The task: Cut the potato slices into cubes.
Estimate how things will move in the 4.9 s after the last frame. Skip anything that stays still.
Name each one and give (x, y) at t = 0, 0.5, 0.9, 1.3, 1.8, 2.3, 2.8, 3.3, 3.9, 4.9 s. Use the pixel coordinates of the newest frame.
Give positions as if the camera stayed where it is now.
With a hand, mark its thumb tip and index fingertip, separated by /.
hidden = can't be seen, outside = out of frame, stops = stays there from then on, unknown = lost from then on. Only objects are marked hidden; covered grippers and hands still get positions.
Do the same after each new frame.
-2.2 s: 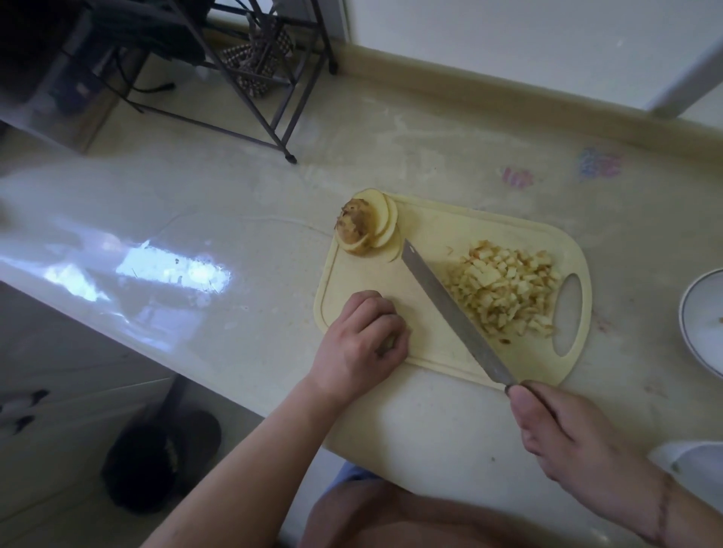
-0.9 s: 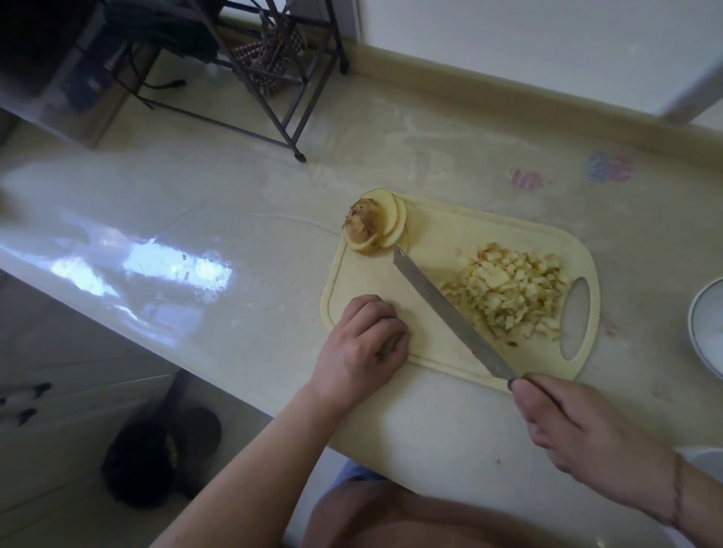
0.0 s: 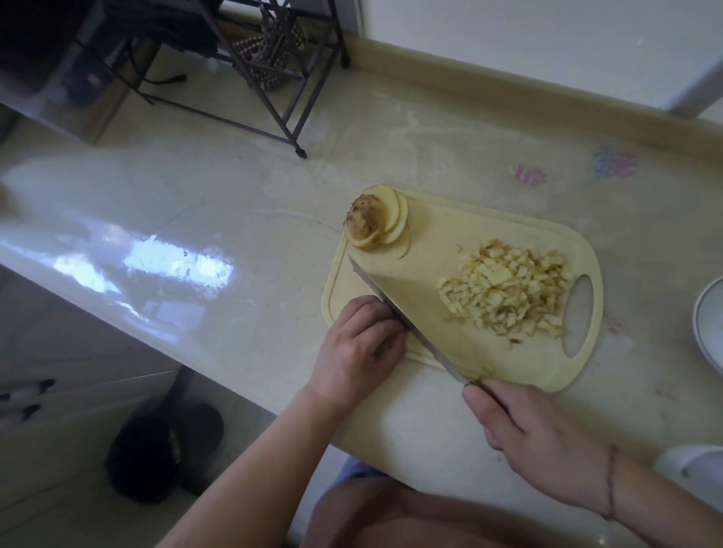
steel cleaver with wooden handle: (429, 345) (446, 343) (438, 362) (419, 345) (433, 345) (421, 358) (440, 343) (478, 341) (526, 347) (489, 349)
bunch of potato strips: (404, 330) (402, 329) (402, 327) (401, 329) (396, 329) (396, 327) (419, 308) hidden hidden hidden
left hand: (399, 324)/(396, 322) (393, 323)/(389, 324) (388, 327)/(386, 326) (388, 326)/(388, 324) (384, 329)/(380, 328) (383, 330)/(381, 324) (383, 327)/(381, 328) (410, 324)/(408, 320) (389, 320)/(402, 314) (479, 301)/(466, 301)
right hand: (469, 390)/(499, 426) (492, 395)/(515, 425) (490, 413)/(511, 440) (457, 389)/(489, 423) (477, 398)/(503, 424) (465, 410)/(499, 436) (486, 391)/(509, 421) (523, 415)/(531, 425) (562, 412)/(592, 420) (502, 384)/(531, 358)

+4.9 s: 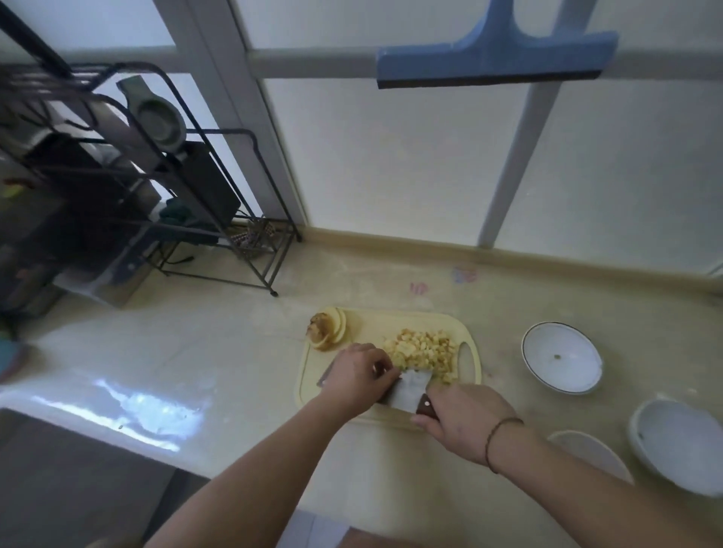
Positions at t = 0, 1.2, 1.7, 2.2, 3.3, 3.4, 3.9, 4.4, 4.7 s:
steel cleaver with wooden handle: (402, 392) (391, 392) (401, 402) (404, 409) (479, 374) (473, 370) (400, 390) (405, 373) (453, 345)
round potato slice: hidden hidden hidden (360, 335) (415, 371) (413, 365) (350, 381) (358, 381) (358, 381)
left hand: (396, 366)/(390, 369) (376, 329)/(381, 327) (344, 343)/(356, 338) (370, 332)/(367, 328) (407, 351)/(410, 346) (396, 355)/(404, 345) (347, 405)/(352, 388) (352, 369)/(356, 352) (394, 333)/(396, 325)
right hand: (410, 410)/(432, 395) (406, 424)/(431, 410) (413, 439)/(443, 429) (423, 464)/(447, 444) (506, 417)/(531, 442) (503, 414)/(523, 434) (425, 423)/(452, 445) (429, 409)/(449, 437) (478, 384)/(490, 418)

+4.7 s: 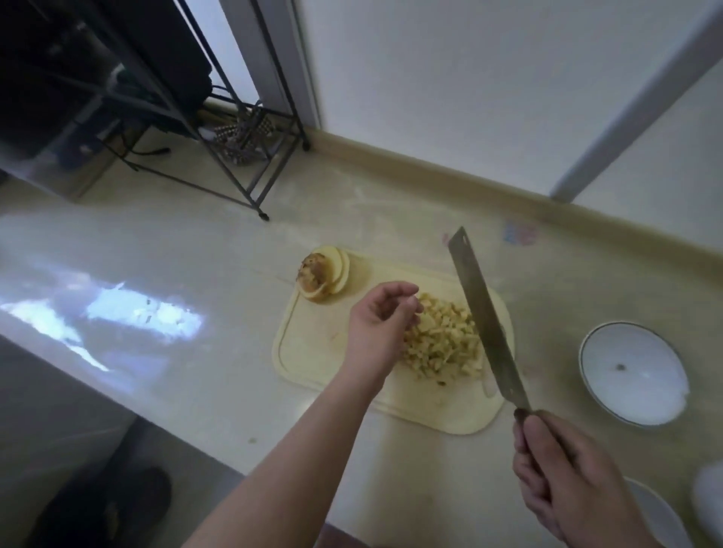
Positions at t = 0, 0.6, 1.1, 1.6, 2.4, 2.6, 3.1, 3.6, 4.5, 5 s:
steel cleaver with wooden handle: (497, 348) (448, 371) (497, 363) (478, 360) (415, 371) (457, 348) (457, 359) (396, 384) (389, 396) (380, 377)
left hand: (411, 302)/(416, 292) (332, 325)/(348, 322) (438, 328)/(423, 326) (423, 326)/(419, 319) (375, 341)/(357, 354) (411, 331)/(396, 338) (392, 327)/(388, 315) (359, 369)/(351, 346) (361, 368)/(358, 354) (360, 370)/(357, 353)
right hand: (535, 432)/(527, 456) (489, 452)/(492, 474) (540, 451)/(522, 468) (514, 449)/(510, 469) (442, 442)/(457, 467) (481, 433)/(478, 454) (485, 444)/(480, 465) (425, 440)/(442, 472) (421, 446)/(442, 472) (410, 424)/(432, 458)

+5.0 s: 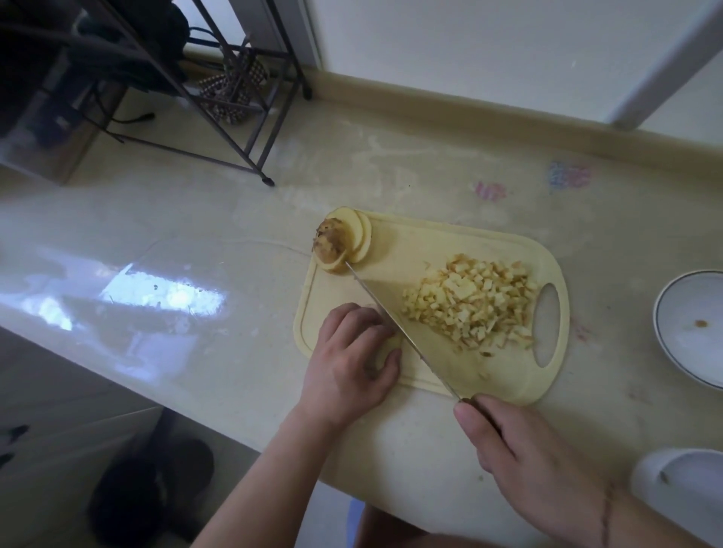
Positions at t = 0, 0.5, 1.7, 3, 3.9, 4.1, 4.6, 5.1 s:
steel cleaver with wooden handle: (420, 355) (427, 373) (398, 349) (402, 364) (470, 384) (472, 381) (486, 369) (505, 353)
left hand: (392, 344)/(387, 327) (386, 341)/(384, 329) (381, 344)/(380, 332) (378, 345)/(378, 336) (375, 327)/(386, 300) (376, 326)/(385, 302) (378, 329)/(376, 308) (387, 349)/(405, 337)
right hand: (464, 408)/(488, 442) (481, 434)/(495, 456) (441, 395)/(467, 433) (440, 411)/(470, 446) (527, 462)/(537, 481) (536, 462)/(541, 475) (537, 450)/(549, 484) (579, 452)/(555, 468)

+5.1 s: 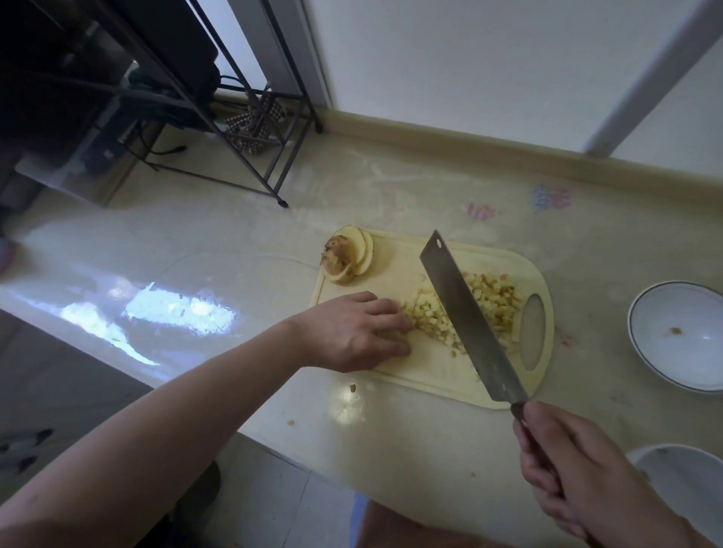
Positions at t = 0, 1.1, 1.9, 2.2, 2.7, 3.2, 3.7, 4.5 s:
steel cleaver with wooden handle: (483, 347) (450, 358) (384, 353) (375, 368) (369, 350) (370, 370) (370, 357) (365, 378)
left hand: (387, 353)/(403, 342) (372, 328)/(375, 311) (365, 333)/(365, 329) (372, 337)/(372, 334) (376, 334)/(375, 332) (363, 331)/(363, 331) (365, 330)/(365, 329) (356, 329)/(357, 328)
right hand: (537, 423)/(531, 451) (488, 415)/(496, 457) (384, 409)/(392, 450) (378, 422)/(380, 465) (372, 407)/(374, 442) (374, 428)/(367, 459) (375, 413)/(378, 452) (367, 436)/(374, 460)

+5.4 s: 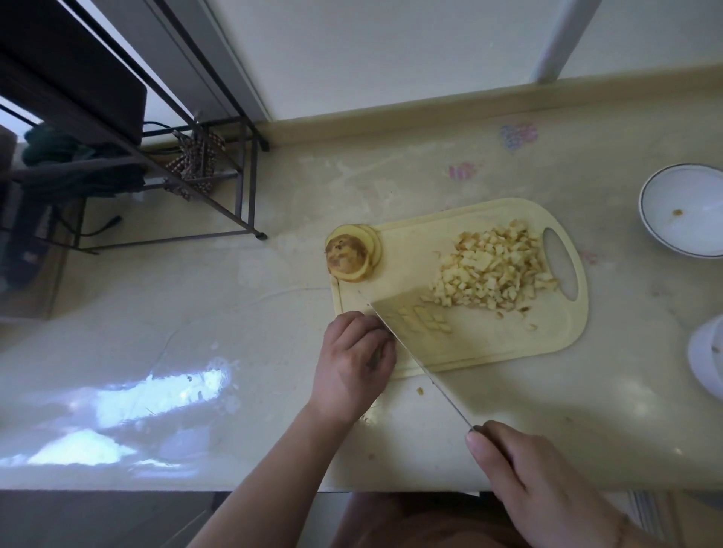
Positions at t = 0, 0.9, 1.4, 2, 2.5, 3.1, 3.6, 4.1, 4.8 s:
steel cleaver with wooden handle: (437, 384) (404, 405) (423, 401) (486, 358) (556, 329) (602, 294) (615, 291) (616, 299) (576, 303)
left hand: (385, 334)/(387, 334) (341, 344)/(337, 337) (335, 352)/(318, 335) (338, 340)/(323, 336) (400, 290)/(403, 276) (443, 256)/(477, 252) (473, 252)/(477, 245) (474, 276)/(474, 268) (373, 273)/(357, 233)
right hand: (489, 443)/(471, 452) (436, 466)/(461, 474) (448, 463)/(468, 458) (516, 427)/(532, 427) (610, 357)/(613, 407) (662, 308)/(674, 363) (681, 318)/(671, 370) (684, 343)/(663, 390) (631, 353)/(618, 397)

